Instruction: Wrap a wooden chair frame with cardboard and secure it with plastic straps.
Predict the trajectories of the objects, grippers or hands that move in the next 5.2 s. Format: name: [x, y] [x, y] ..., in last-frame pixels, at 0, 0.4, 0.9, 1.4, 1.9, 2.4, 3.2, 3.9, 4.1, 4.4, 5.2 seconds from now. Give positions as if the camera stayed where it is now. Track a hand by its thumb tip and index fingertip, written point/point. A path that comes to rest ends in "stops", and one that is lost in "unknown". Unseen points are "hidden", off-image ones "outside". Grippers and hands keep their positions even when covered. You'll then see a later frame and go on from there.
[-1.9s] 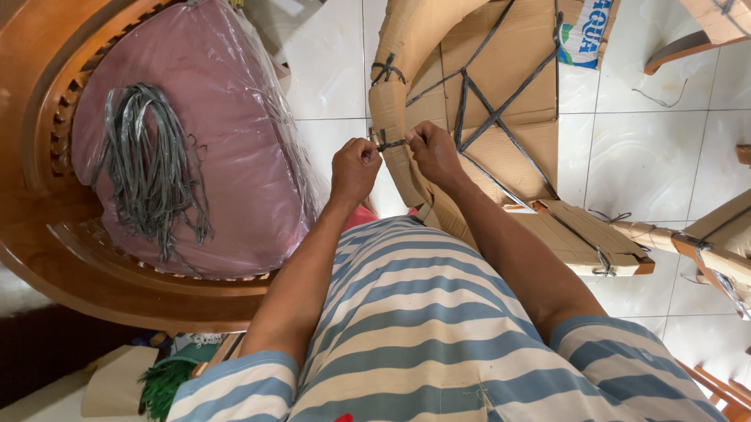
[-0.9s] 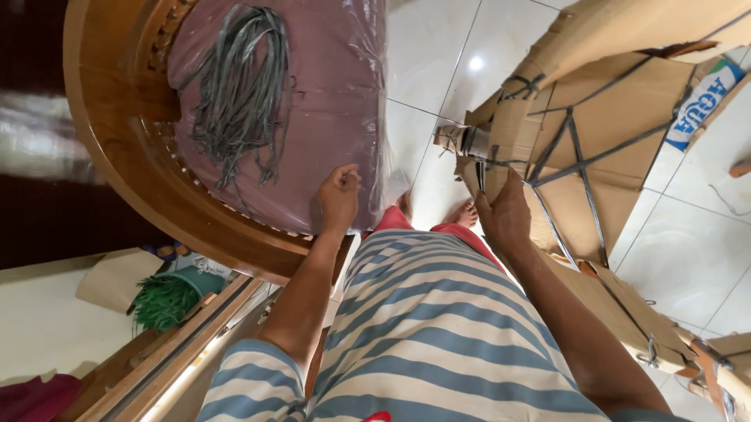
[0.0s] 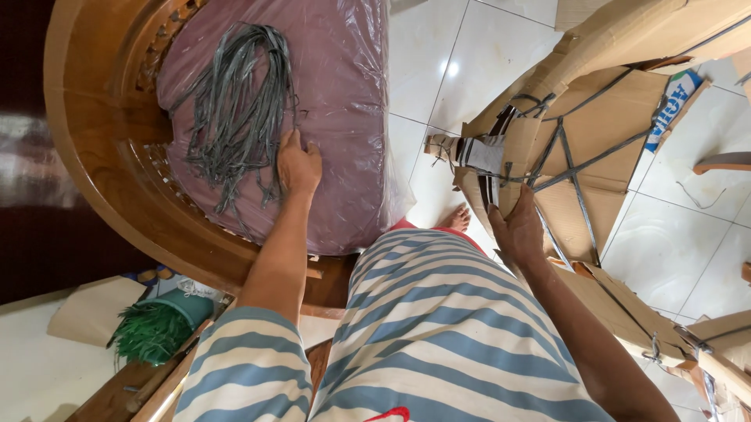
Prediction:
long gray plastic strap: [293, 121] [333, 107] [526, 184] [523, 255] [569, 278] [589, 306] [614, 314] [683, 283] [706, 306] [699, 311] [645, 318]
left hand: [309, 143]/[298, 130] [375, 170]/[367, 145] [490, 250]/[508, 243] [513, 221]/[523, 228] [523, 259]/[527, 257] [512, 291]/[518, 287] [437, 310]/[452, 294] [634, 318]/[629, 290] [692, 345]/[691, 341] [664, 334]/[660, 341] [617, 321]/[616, 321]
right hand: [489, 211]/[515, 188] [530, 196]/[550, 175] [512, 207]/[502, 187] [542, 278]/[535, 291] [639, 293]/[625, 303] [693, 326]/[672, 332] outside outside/[741, 328] [716, 328]/[700, 323] [700, 299]/[698, 303] [662, 318]/[652, 319]

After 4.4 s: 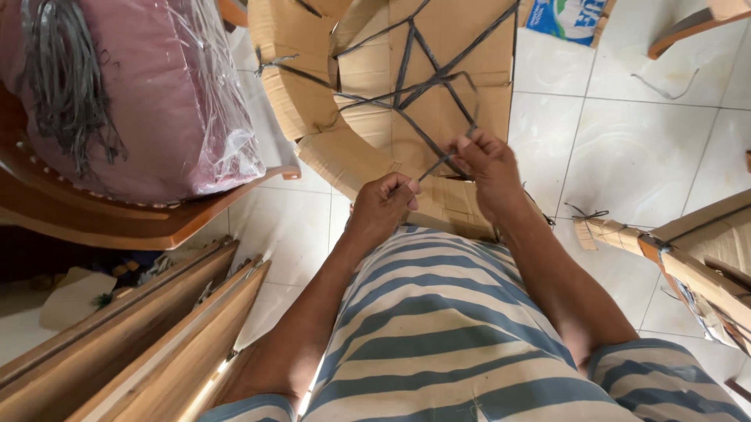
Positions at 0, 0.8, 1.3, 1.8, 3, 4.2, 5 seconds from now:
long gray plastic strap: [455, 150] [421, 177] [433, 111] hidden [387, 169] [352, 165] [349, 171]
left hand: [414, 182]/[419, 193] [386, 185]/[394, 188] [323, 206]/[330, 201] [311, 258]/[314, 257] [344, 182]/[349, 185] [313, 216]/[319, 214] [355, 202]/[357, 188]
right hand: [459, 137]/[463, 144] [435, 172]/[431, 178] [447, 114]/[448, 119] [391, 153]/[399, 156] [445, 173]/[450, 169] [380, 161]/[389, 173] [338, 202]/[342, 202]

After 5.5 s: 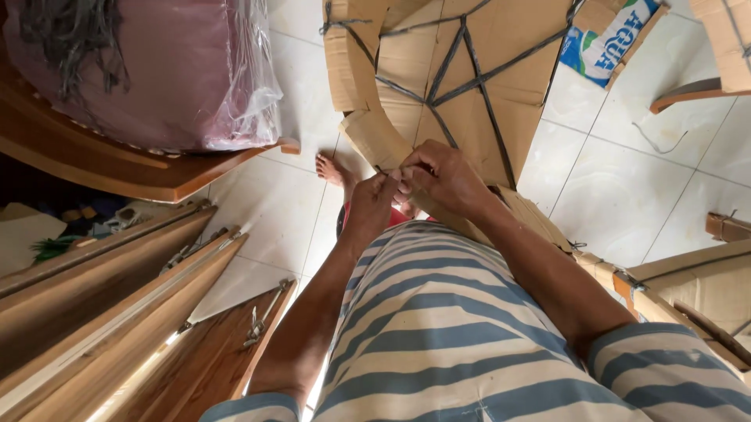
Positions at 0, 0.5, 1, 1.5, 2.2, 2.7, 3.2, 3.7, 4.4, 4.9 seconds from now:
long gray plastic strap: [390, 173] [405, 170] [400, 173] [415, 155] [401, 181] [400, 178] [400, 183] [402, 181] [417, 163] [421, 164]
left hand: [400, 168]/[410, 189] [398, 166]/[403, 180] [383, 157]/[393, 178] [384, 169]/[385, 157] [402, 188]/[397, 179] [395, 186]/[393, 189] [393, 198]/[395, 206] [380, 207]/[381, 214] [405, 175]/[414, 173] [403, 167]/[412, 155]
right hand: [407, 172]/[403, 163] [412, 176]/[401, 154] [399, 181]/[391, 175] [400, 190]/[401, 191] [404, 176]/[404, 185] [404, 172]/[406, 181] [411, 165]/[416, 168] [419, 150]/[427, 162] [427, 148]/[431, 161] [438, 146]/[440, 162]

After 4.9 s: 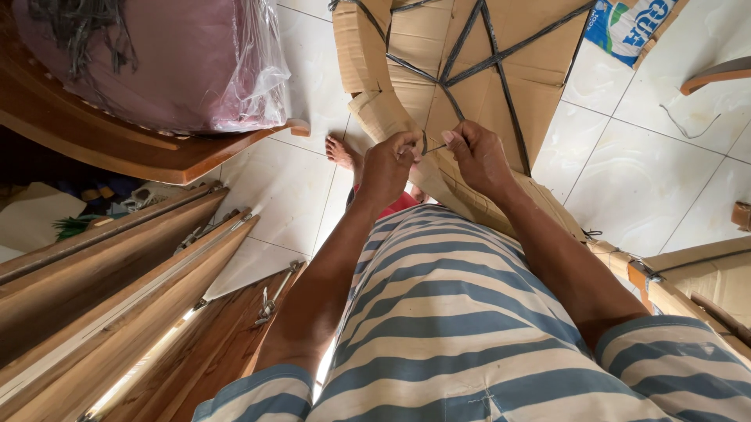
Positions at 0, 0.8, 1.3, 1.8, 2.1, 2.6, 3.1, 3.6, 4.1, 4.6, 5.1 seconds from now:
long gray plastic strap: [429, 149] [415, 142] [413, 145] [418, 148] [417, 147] [417, 142] [410, 146] [412, 148] [417, 150] [426, 148] [428, 154]
left hand: [411, 152]/[420, 139] [417, 157]/[423, 157] [414, 151]/[421, 153] [415, 145]/[419, 148] [416, 144]/[416, 151] [417, 139]/[419, 146] [409, 164]/[403, 135] [412, 165]/[407, 139] [406, 156]/[395, 138] [417, 163]/[418, 157] [419, 171]/[422, 168]
right hand: [447, 130]/[450, 147] [423, 127]/[410, 128] [423, 157]/[420, 152] [426, 154]/[426, 154] [421, 156]/[416, 153] [414, 153]/[416, 155] [417, 154]/[412, 152] [420, 156]/[410, 148] [417, 157]/[419, 149] [425, 148]/[424, 152] [424, 140]/[433, 153]

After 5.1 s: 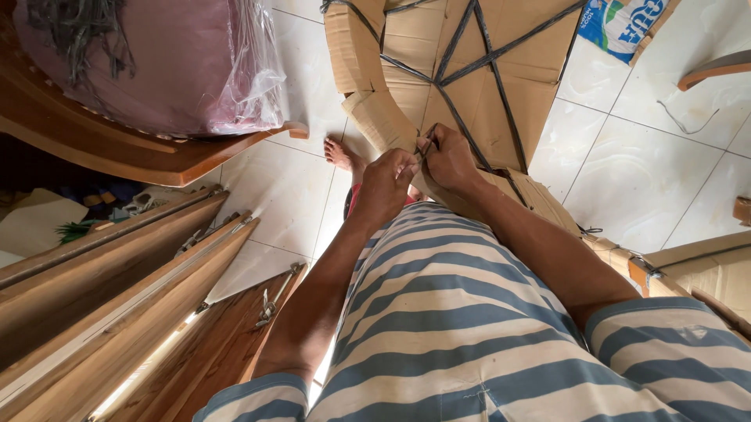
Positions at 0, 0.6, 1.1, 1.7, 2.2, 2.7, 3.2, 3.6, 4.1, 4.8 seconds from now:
long gray plastic strap: [422, 150] [422, 137] [419, 138] [410, 132] [408, 136] [406, 141] [401, 150] [402, 150] [401, 150] [411, 146]
left hand: [413, 167]/[416, 164] [418, 145]/[419, 143] [419, 149]/[422, 146] [408, 144]/[412, 147] [404, 143]/[410, 153] [402, 154]/[406, 143] [399, 159]/[395, 140] [395, 154]/[396, 153] [398, 155]/[393, 152] [406, 156]/[406, 153]
right hand: [419, 136]/[428, 149] [423, 142]/[428, 142] [419, 138]/[422, 140] [414, 140]/[412, 136] [408, 147]/[408, 143] [413, 144]/[409, 137] [409, 153]/[403, 146] [411, 153]/[408, 153] [412, 150]/[408, 152] [419, 141]/[417, 137]

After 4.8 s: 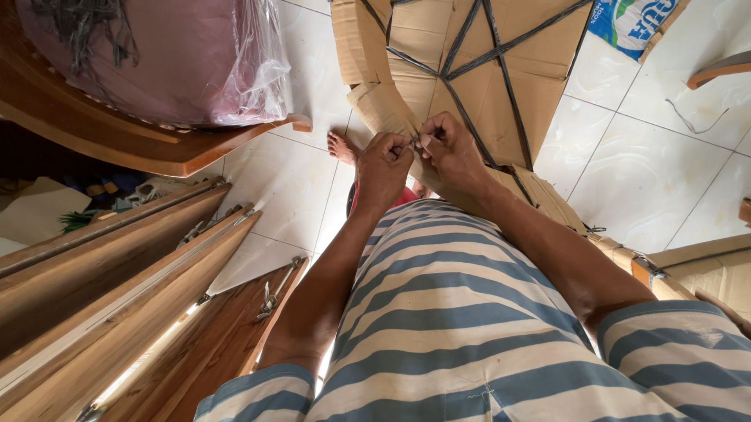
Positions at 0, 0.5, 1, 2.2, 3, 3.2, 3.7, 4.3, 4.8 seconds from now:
long gray plastic strap: [415, 141] [422, 140] [422, 140] [432, 130] [435, 128] [435, 128] [430, 136] [423, 144] [423, 144]
left hand: [410, 152]/[410, 148] [412, 153]/[416, 147] [408, 147]/[408, 143] [422, 137]/[423, 131] [434, 135]/[431, 139] [432, 132]/[427, 132] [425, 135]/[427, 130] [417, 145]/[420, 133] [416, 147]/[413, 130]
right hand: [424, 136]/[422, 132] [428, 131]/[433, 117] [438, 124]/[434, 117] [447, 128]/[447, 137] [440, 125]/[441, 128] [442, 133]/[442, 134] [431, 145]/[429, 139] [424, 151]/[422, 145] [422, 153]/[421, 145]

